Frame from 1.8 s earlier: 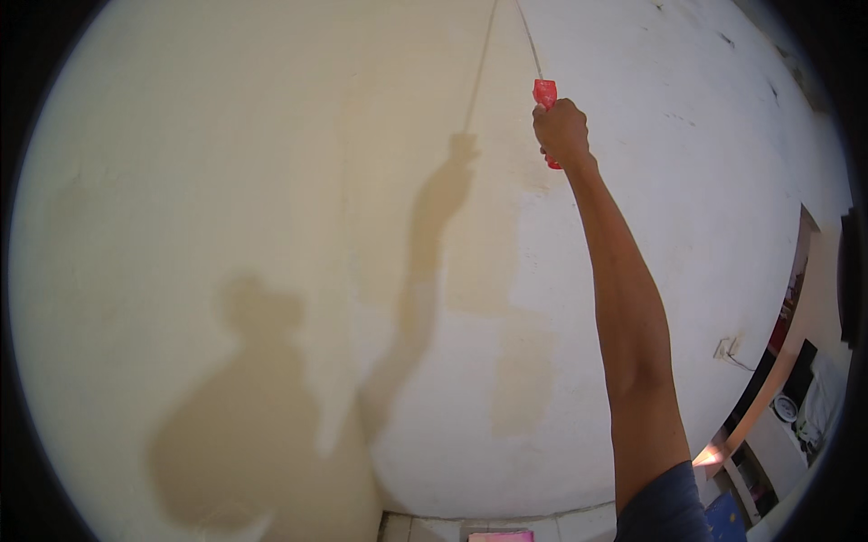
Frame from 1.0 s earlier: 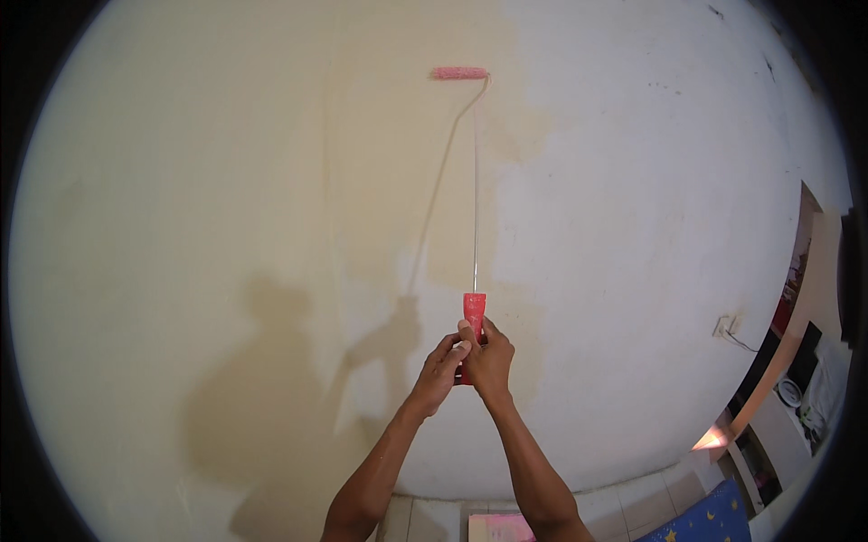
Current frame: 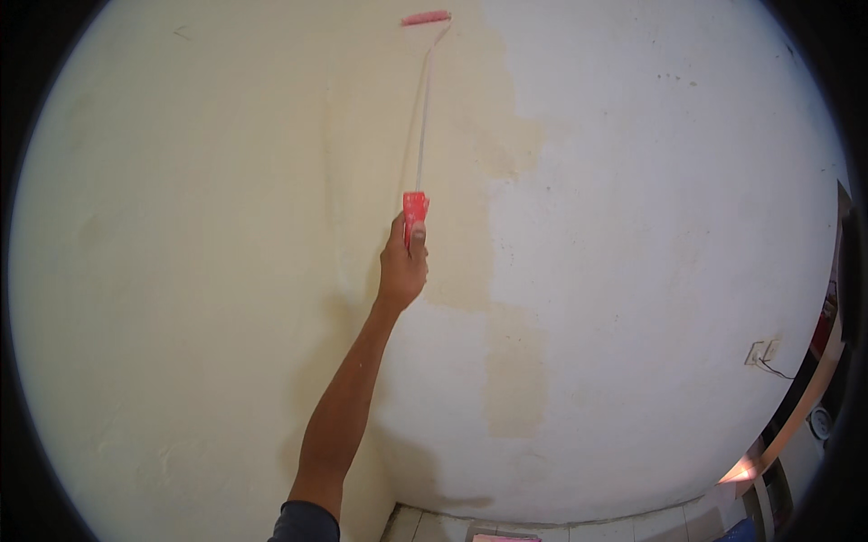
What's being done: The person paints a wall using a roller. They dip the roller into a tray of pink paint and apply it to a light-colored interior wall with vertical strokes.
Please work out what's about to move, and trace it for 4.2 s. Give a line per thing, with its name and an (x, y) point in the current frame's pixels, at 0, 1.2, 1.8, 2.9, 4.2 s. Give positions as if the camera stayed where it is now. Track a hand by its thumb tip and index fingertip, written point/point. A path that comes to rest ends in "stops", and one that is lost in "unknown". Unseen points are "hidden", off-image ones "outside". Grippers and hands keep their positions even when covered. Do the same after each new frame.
paint roller with red handle: (415, 206) (437, 229) (380, 91) (342, 194) (374, 476)
left hand: (420, 229)/(415, 219) (450, 241)/(445, 232) (381, 108)/(383, 125) (344, 219)/(348, 210) (377, 490)/(369, 470)

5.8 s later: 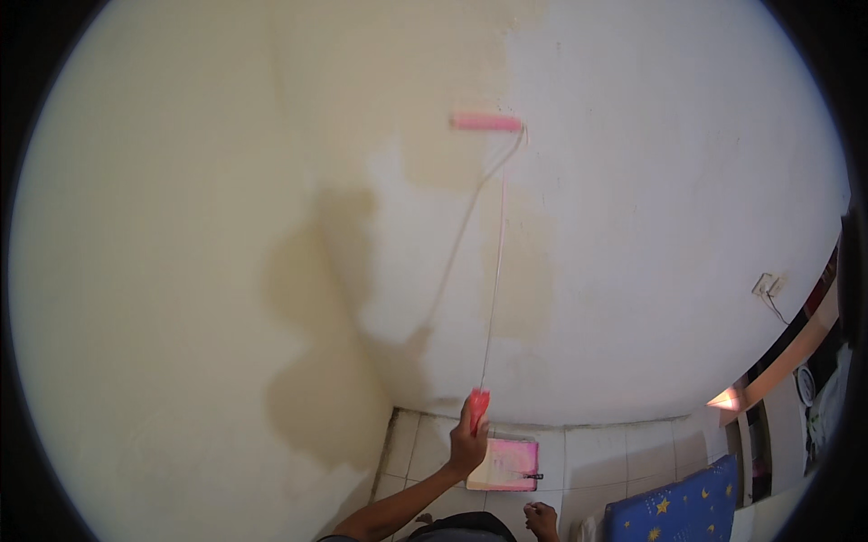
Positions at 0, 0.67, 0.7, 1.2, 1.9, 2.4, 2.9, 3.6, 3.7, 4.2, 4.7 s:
paint roller with red handle: (480, 401) (500, 494) (503, 496) (557, 498) (548, 462) (564, 460) (566, 462) (559, 466) (561, 470) (599, 527) outside
left hand: (486, 418)/(471, 396) (492, 510)/(491, 486) (497, 511)/(496, 486) (421, 535)/(409, 528) outside outside outside outside outside outside (373, 518)/(370, 517)
right hand: (526, 504)/(527, 504) (496, 503)/(488, 508) (498, 504)/(491, 509) (559, 505)/(567, 500) (555, 467)/(558, 461) (570, 464)/(574, 460) (572, 465)/(575, 461) (565, 470)/(570, 466) (566, 474)/(571, 472) (600, 537)/(604, 534) outside

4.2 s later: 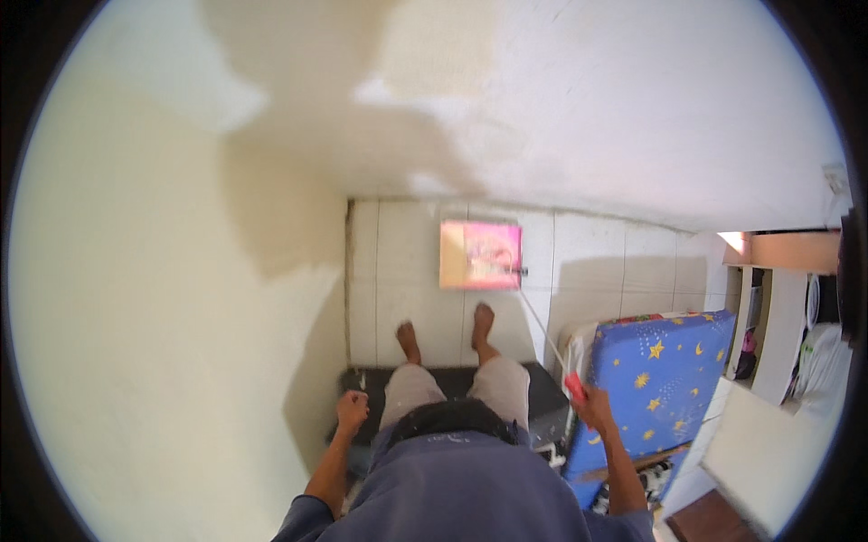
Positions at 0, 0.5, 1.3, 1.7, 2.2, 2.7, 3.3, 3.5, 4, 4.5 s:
paint roller with red handle: (574, 383) (496, 468) (424, 282) (400, 322) (401, 297) (377, 289) (349, 235) (366, 241) (439, 317) (447, 321)
left hand: (364, 396)/(365, 397) (325, 355)/(323, 354) (331, 375)/(331, 373) (320, 372)/(316, 367) (312, 368)/(309, 363) (317, 366)/(314, 363) stops
right hand: (572, 400)/(578, 394) (486, 483)/(503, 469) (398, 311)/(447, 278) (380, 340)/(413, 321) (375, 306)/(399, 304) (352, 296)/(379, 289) (326, 252)/(355, 251) (343, 252)/(372, 251) (426, 329)/(435, 320) (432, 333)/(447, 318)

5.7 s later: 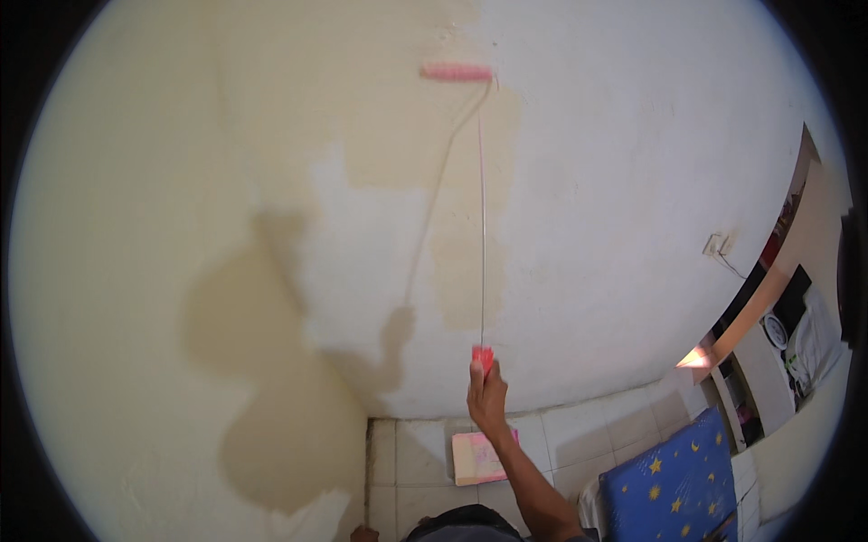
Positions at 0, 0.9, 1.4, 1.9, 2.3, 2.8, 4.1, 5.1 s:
paint roller with red handle: (483, 358) (507, 394) (543, 314) (534, 303) (505, 337) (514, 348) (547, 380) (567, 277)
left hand: (377, 531)/(371, 534) (375, 531)/(375, 535) (377, 526)/(376, 533) (379, 530)/(379, 538) (382, 534)/(382, 536) (382, 534)/(381, 537) (381, 527)/(381, 530) (411, 527)/(411, 526)
right hand: (475, 360)/(479, 365) (502, 397)/(498, 399) (541, 318)/(533, 325) (531, 306)/(530, 316) (499, 342)/(501, 351) (509, 352)/(509, 359) (544, 383)/(539, 392) (564, 279)/(561, 291)

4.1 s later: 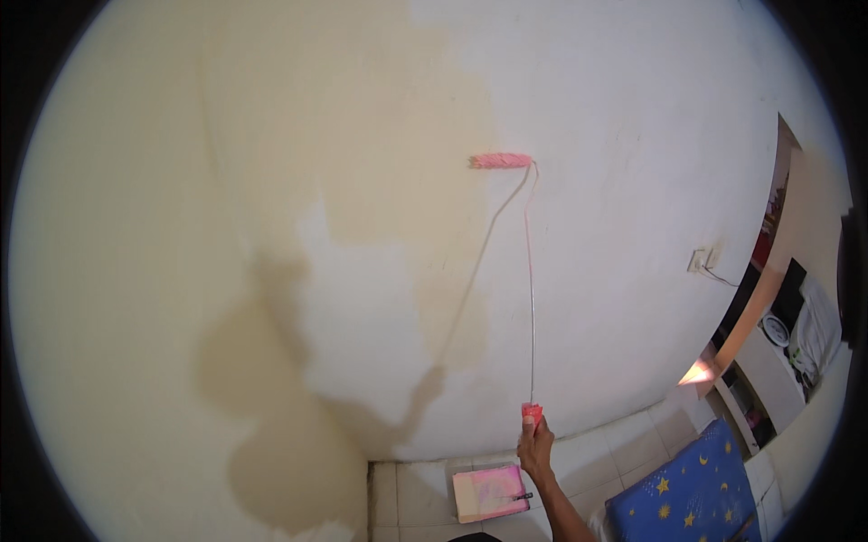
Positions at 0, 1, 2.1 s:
paint roller with red handle: (532, 413) (541, 314) (577, 528)
right hand: (528, 417)/(525, 425) (537, 316)/(538, 327) (574, 538)/(584, 530)

